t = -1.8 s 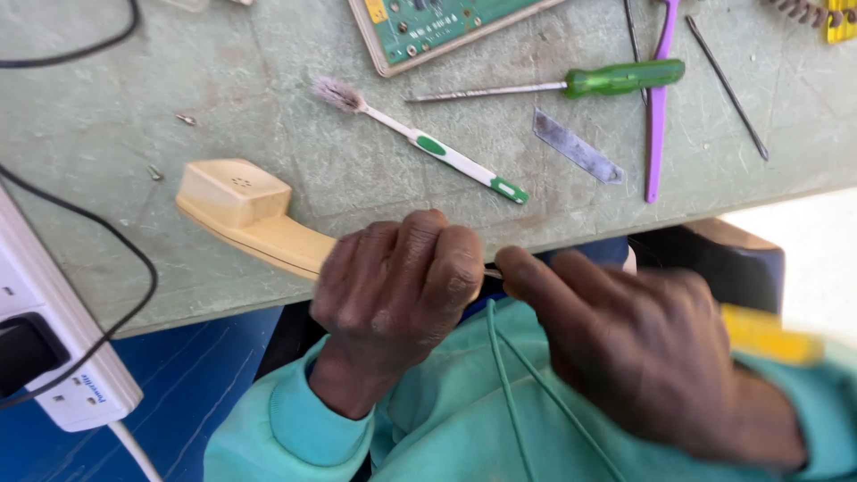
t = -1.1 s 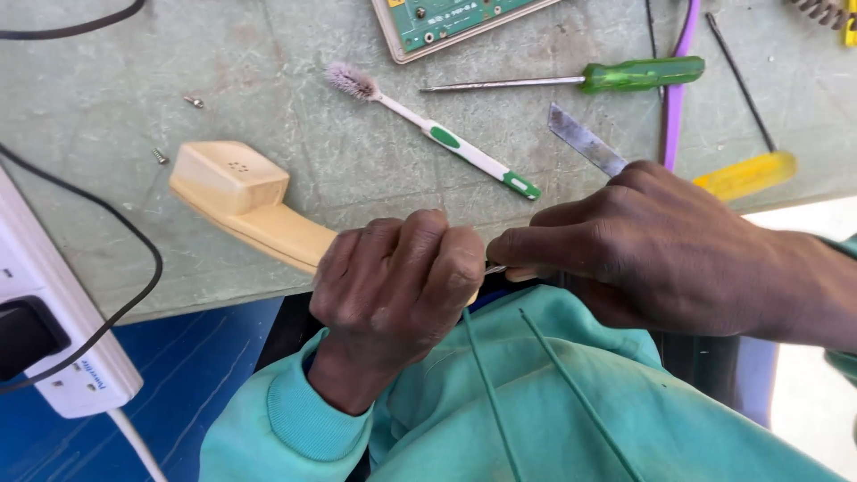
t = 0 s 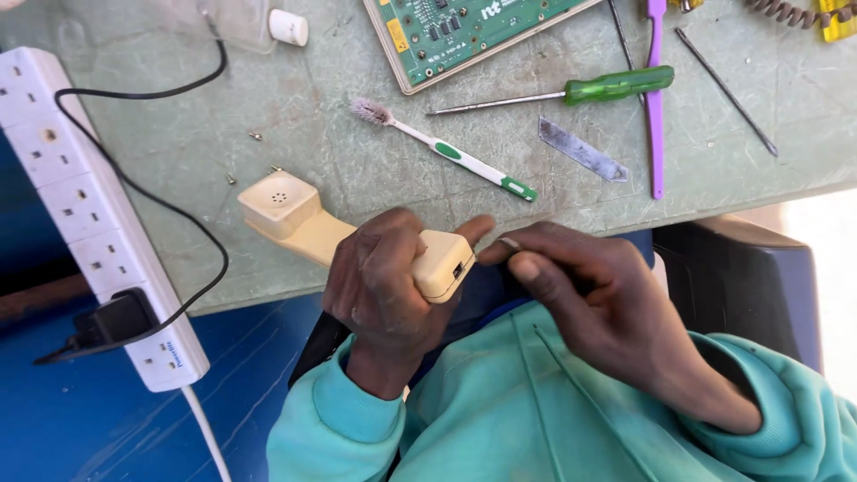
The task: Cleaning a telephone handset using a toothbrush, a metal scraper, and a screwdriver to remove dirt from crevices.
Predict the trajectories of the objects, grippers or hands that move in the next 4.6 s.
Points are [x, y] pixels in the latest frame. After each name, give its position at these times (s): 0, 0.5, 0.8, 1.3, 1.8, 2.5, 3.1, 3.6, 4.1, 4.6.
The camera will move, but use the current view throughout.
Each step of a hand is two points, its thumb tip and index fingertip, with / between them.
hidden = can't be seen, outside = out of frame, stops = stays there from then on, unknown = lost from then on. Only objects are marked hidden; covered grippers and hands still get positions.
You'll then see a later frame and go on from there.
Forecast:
cream telephone handset: [335, 241] [363, 232] [374, 232] [386, 230] [388, 231] [389, 229] [374, 221] [355, 232] [356, 236] [356, 224]
yellow-handled flat screwdriver: [576, 281] [637, 290] [624, 288] [624, 270] [625, 260] [649, 234] [611, 177] [629, 245] [613, 254] [593, 193]
left hand: [490, 220]/[416, 239] [507, 236]/[478, 203] [540, 262]/[485, 181] [535, 235]/[507, 192] [507, 213]/[511, 192] [489, 204]/[501, 203] [474, 216]/[491, 209] [473, 222]/[478, 214] [474, 211]/[473, 209] [460, 212]/[473, 207]
right hand: [519, 264]/[484, 255] [598, 242]/[574, 257] [584, 242]/[559, 268] [558, 246]/[534, 252] [547, 241]/[536, 251] [590, 241]/[525, 242] [544, 225]/[505, 236] [552, 256]/[520, 255] [570, 270]/[516, 245] [561, 228]/[502, 234]

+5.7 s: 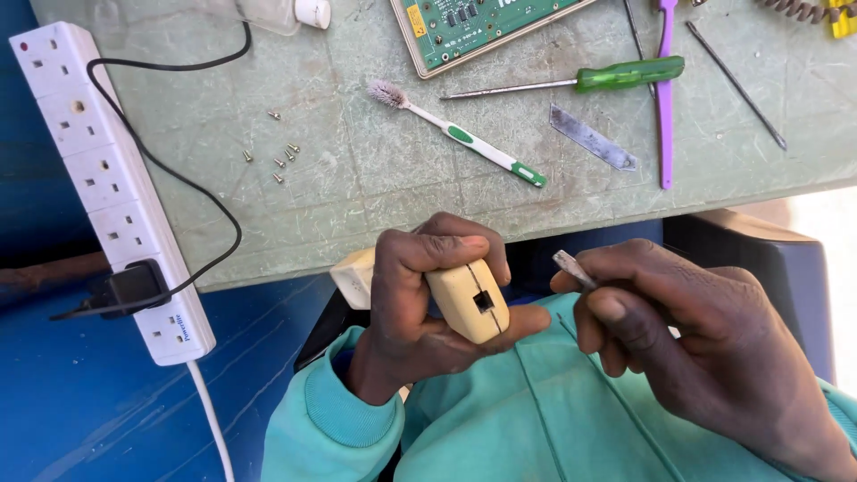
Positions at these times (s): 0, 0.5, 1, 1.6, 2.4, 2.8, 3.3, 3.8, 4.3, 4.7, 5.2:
cream telephone handset: [422, 289] [442, 326] [447, 336] [444, 354] [460, 308] [482, 281] [468, 271] [451, 252] [448, 264] [443, 289] [435, 297]
yellow-handled flat screwdriver: [623, 305] [631, 319] [646, 324] [662, 272] [614, 142] [607, 127] stops
left hand: [544, 327]/[468, 255] [531, 405]/[477, 278] [532, 432]/[505, 290] [461, 447]/[518, 315] [389, 268]/[452, 213] [401, 206]/[394, 191] [366, 192]/[394, 187] [296, 200]/[358, 192] [291, 217]/[377, 188] [340, 232]/[418, 198] [345, 213]/[408, 202]
right hand: [601, 306]/[573, 281] [623, 324]/[572, 282] [616, 332]/[577, 299] [616, 271]/[592, 238] [582, 135]/[544, 107] [565, 122]/[536, 102] [562, 137]/[548, 105] [531, 289]/[493, 243] [529, 289]/[488, 251] [472, 359]/[468, 304] [459, 365]/[448, 305]

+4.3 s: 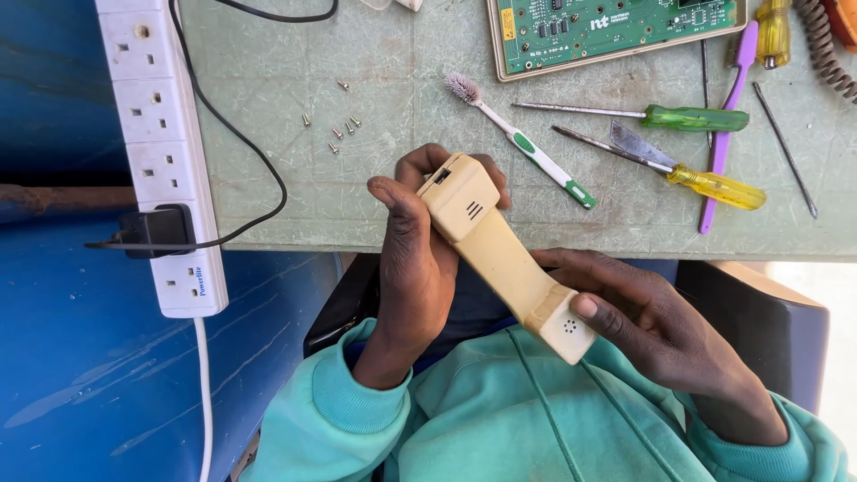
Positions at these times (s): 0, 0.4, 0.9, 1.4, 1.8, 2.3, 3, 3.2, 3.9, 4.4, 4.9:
cream telephone handset: [506, 264] [491, 288] [483, 294] [483, 283] [539, 281] [565, 342] [479, 196] [463, 203] [463, 230] stops
yellow-handled flat screwdriver: [659, 166] [659, 166] [659, 166] [659, 166] [659, 166] [659, 166] [659, 166] [677, 167] [636, 178] [609, 224] [609, 224]
flat metal scraper blade: [643, 147] [643, 147] [643, 147] [643, 147] [643, 147] [643, 147] [643, 147] [643, 147] [643, 147] [635, 159] [629, 167]
left hand: [378, 187]/[454, 176] [445, 211]/[494, 193] [450, 193]/[482, 196] [422, 173]/[480, 179] [572, 317]/[577, 210] [638, 452]/[643, 296] [542, 239]/[612, 170] [520, 243]/[595, 188] [519, 223]/[582, 198] [550, 228]/[565, 191] [560, 228]/[567, 194]
right hand: [578, 302]/[531, 259] [494, 362]/[494, 308] [484, 366]/[475, 306] [521, 378]/[483, 341] [518, 362]/[503, 318] [526, 365]/[526, 311] [768, 203]/[784, 151] [748, 188]/[753, 165] [639, 158]/[652, 147] [629, 168]/[638, 165] [619, 180]/[647, 173]

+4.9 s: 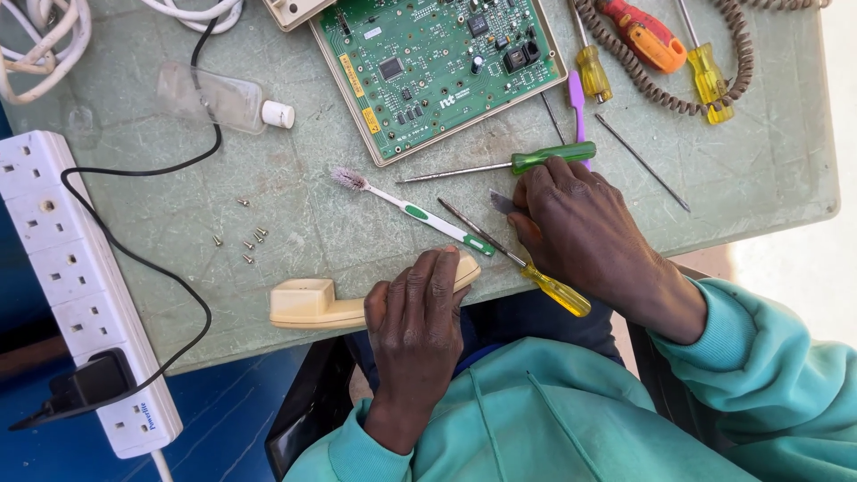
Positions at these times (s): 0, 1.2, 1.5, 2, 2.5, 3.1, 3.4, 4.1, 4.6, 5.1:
flat metal scraper blade: [510, 208] [655, 280] [545, 270] [487, 268] [490, 263] [484, 264] [483, 263] [482, 267] [475, 272] [470, 279]
left hand: [457, 281]/[453, 250] [449, 276]/[446, 250] [453, 276]/[448, 251] [431, 273]/[445, 250] [433, 271]/[434, 257] stops
right hand: [510, 218]/[531, 206] [633, 271]/[625, 275] [552, 284]/[537, 256] [496, 277]/[482, 256] [510, 261]/[504, 251] [516, 255]/[481, 258] [521, 255]/[489, 258] [510, 250]/[499, 248] [495, 268]/[496, 258] [504, 273]/[504, 261]

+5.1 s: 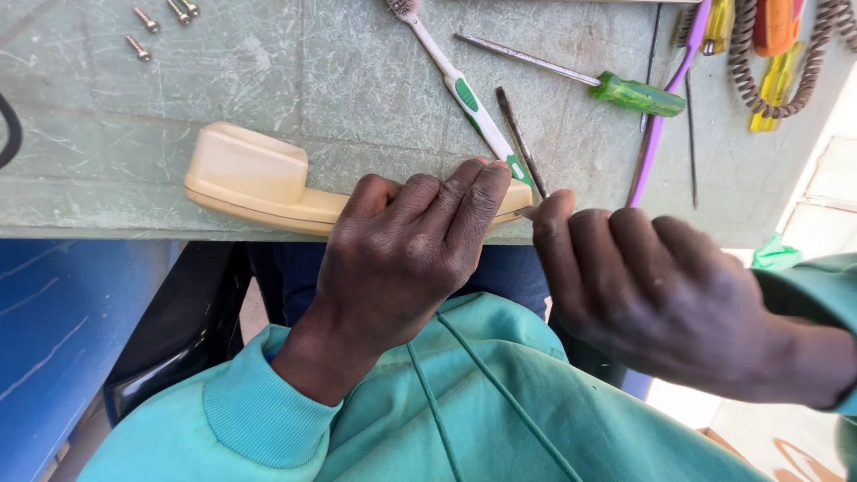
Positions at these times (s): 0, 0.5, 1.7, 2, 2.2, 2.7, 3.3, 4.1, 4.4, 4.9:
cream telephone handset: [345, 213] [350, 214] [339, 204] [338, 207] [349, 211] [394, 231] [459, 234] [450, 230] [435, 228] [423, 228]
flat metal scraper blade: [536, 213] [544, 205] [526, 203] [532, 207] [553, 205] [615, 201] [616, 238] [554, 246] [545, 245] [573, 253]
left hand: [490, 181]/[498, 162] [491, 185]/[492, 167] [480, 164]/[478, 158] [479, 169]/[485, 156] [492, 166]/[502, 158] [469, 199]/[522, 195] [560, 252]/[546, 174] [567, 263]/[547, 184] [567, 254]/[546, 179] [565, 280]/[551, 194]
right hand: [581, 219]/[573, 202] [610, 202]/[593, 196] [551, 201]/[558, 199] [537, 215]/[535, 198] [610, 216]/[586, 189] [629, 217]/[581, 216] [636, 240]/[602, 273] [565, 261]/[563, 287] [561, 271]/[569, 297] [600, 252]/[579, 285]

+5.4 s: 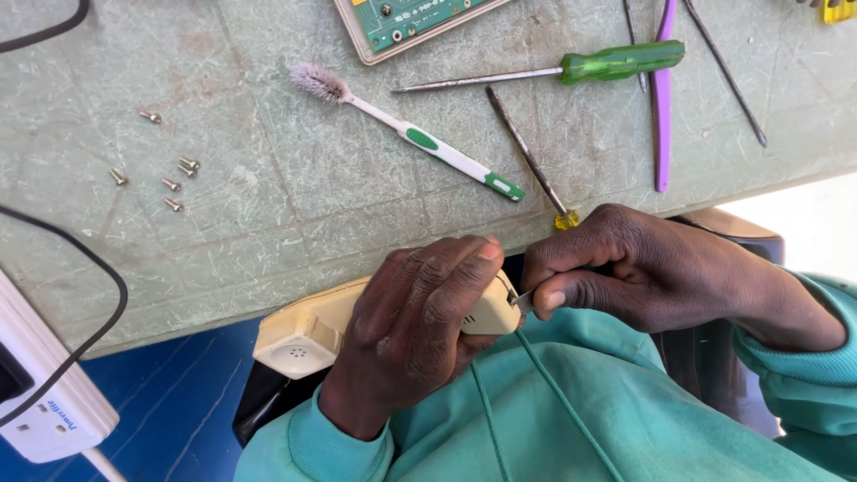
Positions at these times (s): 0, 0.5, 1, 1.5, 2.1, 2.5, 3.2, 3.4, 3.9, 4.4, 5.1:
cream telephone handset: [364, 308] [373, 311] [376, 318] [400, 326] [368, 358] [420, 374] [440, 406] [436, 398] [381, 359] [397, 370] [473, 397]
flat metal scraper blade: [528, 299] [602, 272] [585, 297] [597, 279] [579, 296] [598, 340] [604, 386] [605, 373] [572, 347] [570, 344] [630, 354]
left hand: [515, 331]/[488, 256] [520, 342]/[499, 279] [526, 321]/[505, 277] [555, 337]/[525, 255] [538, 341]/[523, 290] [539, 411]/[522, 332] [545, 470]/[532, 377] [542, 444]/[532, 367] [518, 368]/[516, 323] [524, 354]/[514, 315] [581, 457]/[557, 319]
right hand: [545, 302]/[546, 325] [618, 290]/[580, 303] [543, 321]/[541, 302] [579, 304]/[545, 298] [554, 331]/[551, 313] [617, 363]/[585, 368] [610, 416]/[573, 392] [611, 406]/[583, 381] [580, 377]/[584, 391] [586, 378]/[582, 382] [634, 361]/[629, 328]

